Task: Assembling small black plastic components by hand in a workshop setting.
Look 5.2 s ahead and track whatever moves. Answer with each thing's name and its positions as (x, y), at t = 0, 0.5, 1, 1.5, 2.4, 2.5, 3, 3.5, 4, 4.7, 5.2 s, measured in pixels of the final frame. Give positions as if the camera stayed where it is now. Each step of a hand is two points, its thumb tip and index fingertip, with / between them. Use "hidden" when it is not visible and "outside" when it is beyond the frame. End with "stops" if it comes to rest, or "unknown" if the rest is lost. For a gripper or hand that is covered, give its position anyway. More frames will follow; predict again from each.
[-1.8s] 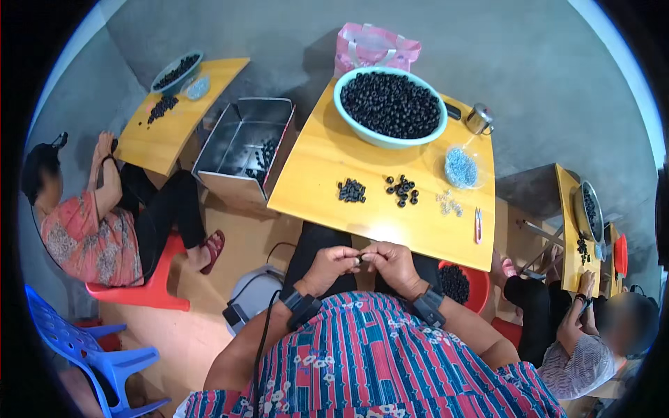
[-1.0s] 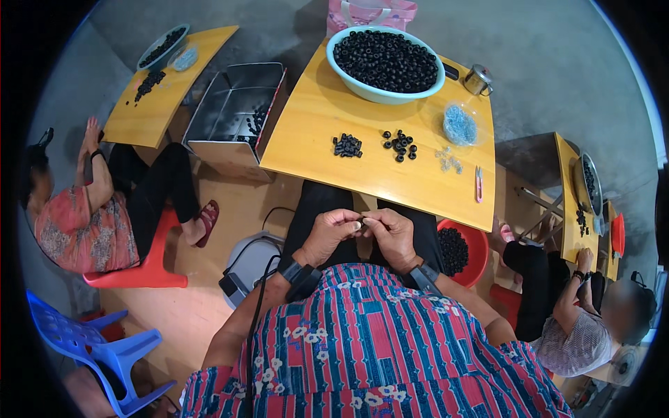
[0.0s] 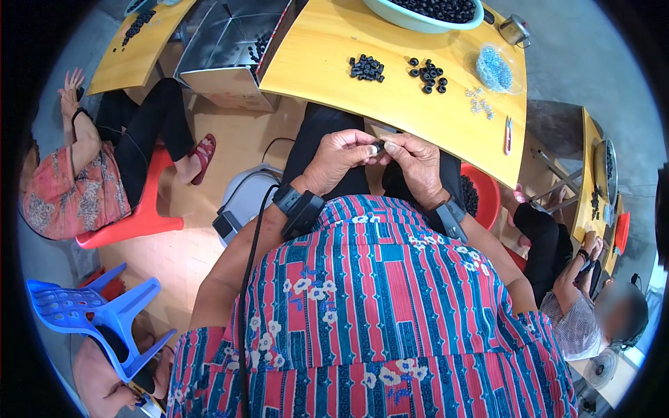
right hand: (387, 147)/(380, 140) (388, 143)/(379, 141) (389, 143)/(379, 145) (387, 141)/(376, 151) (384, 144)/(381, 160) (384, 144)/(380, 158) (386, 144)/(378, 155) (376, 154)/(374, 149) (391, 140)/(375, 154) (388, 143)/(376, 154) (379, 154)/(369, 157)

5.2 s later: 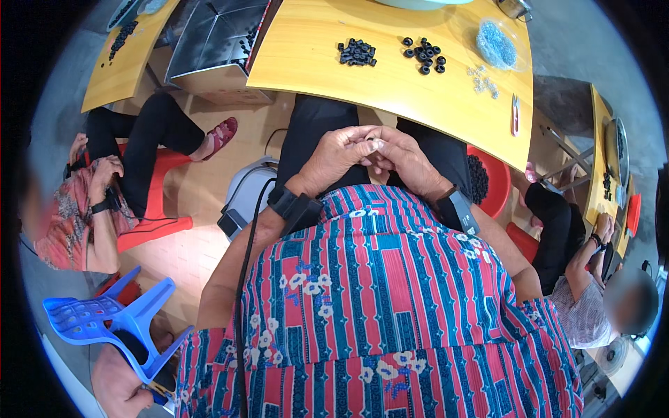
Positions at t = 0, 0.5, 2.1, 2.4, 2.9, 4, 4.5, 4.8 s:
right hand: (376, 142)/(366, 146) (371, 145)/(369, 146) (384, 131)/(373, 142) (382, 131)/(376, 146) (382, 132)/(376, 143) (379, 126)/(371, 128) (384, 131)/(378, 132) (382, 126)/(376, 127)

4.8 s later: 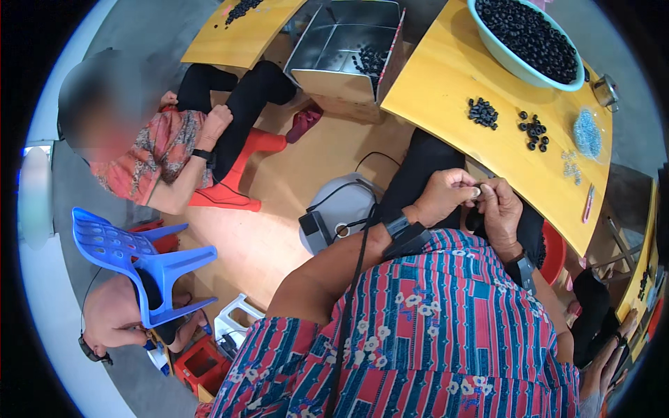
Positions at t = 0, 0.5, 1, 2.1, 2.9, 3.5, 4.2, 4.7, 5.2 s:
left hand: (475, 191)/(477, 189) (474, 194)/(475, 190) (470, 199)/(473, 192) (469, 198)/(473, 191) (478, 206)/(483, 193) (477, 210)/(483, 189) (471, 201)/(477, 191) (469, 203)/(473, 198) (466, 204)/(473, 195)
right hand: (485, 187)/(479, 186) (484, 190)/(478, 190) (485, 192)/(474, 195) (484, 189)/(475, 204) (476, 203)/(469, 198) (474, 205)/(476, 191) (486, 191)/(477, 202) (486, 191)/(479, 209) (480, 196)/(478, 212)

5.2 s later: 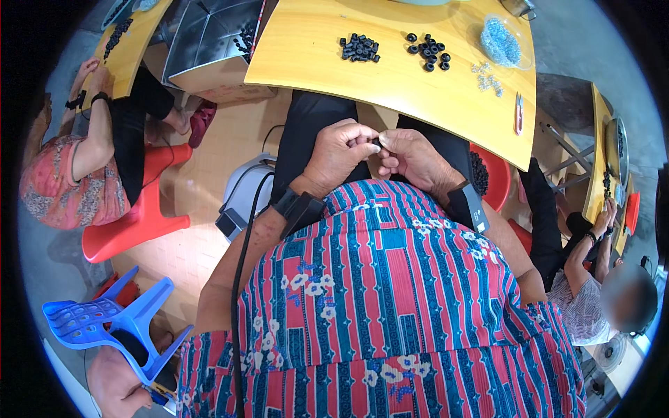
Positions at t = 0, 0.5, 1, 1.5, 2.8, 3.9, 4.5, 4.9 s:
black plastic cap assembly: (376, 143) (378, 145) (403, 141) (505, 175) hidden hidden hidden hidden
round black plastic cap: (429, 67) (429, 67) (429, 67) (429, 67) (429, 67) (427, 69) (425, 77) (376, 124)
left hand: (371, 149)/(376, 137) (386, 150)/(390, 142) (372, 137)/(383, 131) (359, 139)/(368, 126) (363, 144)/(371, 131) (371, 147)/(381, 134) (370, 144)/(380, 132) (363, 128)/(374, 126)
right hand: (382, 135)/(385, 153) (382, 148)/(377, 150) (419, 134)/(395, 144) (511, 178)/(498, 171) (534, 377)/(526, 360) (418, 74)/(436, 72) (422, 84)/(431, 77) (381, 132)/(378, 121)

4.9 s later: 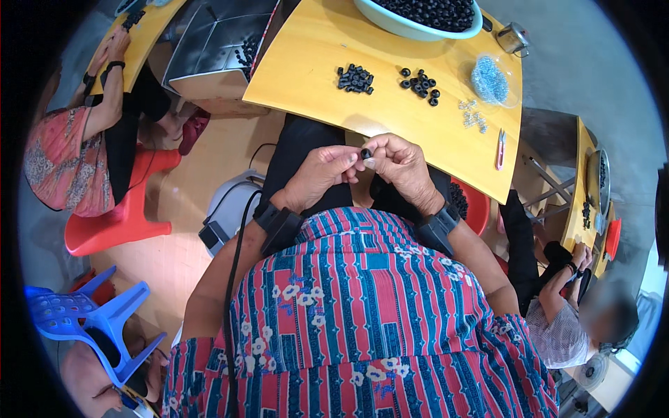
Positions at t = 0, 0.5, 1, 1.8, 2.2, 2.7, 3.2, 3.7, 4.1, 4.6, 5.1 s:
round black plastic cap: (366, 154) (349, 167) (349, 165) (347, 164) (348, 163) (347, 163) (346, 163) (360, 157) (361, 155) (360, 151) (360, 161)
small metal spring: hidden hidden hidden hidden (466, 133) (464, 131) (461, 136) (379, 146) (366, 151) (361, 151) hidden
left hand: (353, 156)/(363, 155) (346, 162)/(354, 161) (351, 163)/(352, 160) (349, 161)/(351, 160) (348, 161)/(352, 159) (347, 161)/(351, 159) (347, 162)/(349, 160) (355, 159)/(359, 155) stops
right hand: (370, 161)/(368, 151) (360, 171)/(359, 161) (470, 135)/(470, 132) (467, 141)/(468, 137) (468, 138)/(469, 139) (466, 134)/(471, 136) (466, 139)/(467, 138) (390, 149)/(389, 141) (376, 158)/(375, 146) (372, 157)/(367, 145) (372, 165)/(359, 151)

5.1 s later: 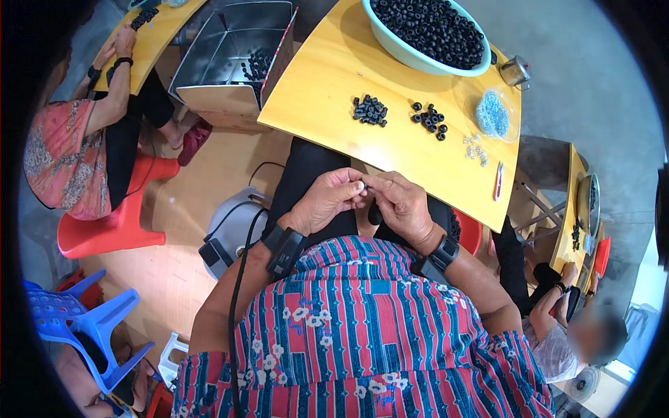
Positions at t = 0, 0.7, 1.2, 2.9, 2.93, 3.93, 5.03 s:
small black plastic cylinder: hidden (386, 123) (391, 136) (376, 183) stops
right hand: (378, 192)/(367, 179) (395, 128)/(393, 120) (394, 138)/(397, 137) (381, 181)/(371, 178) stops

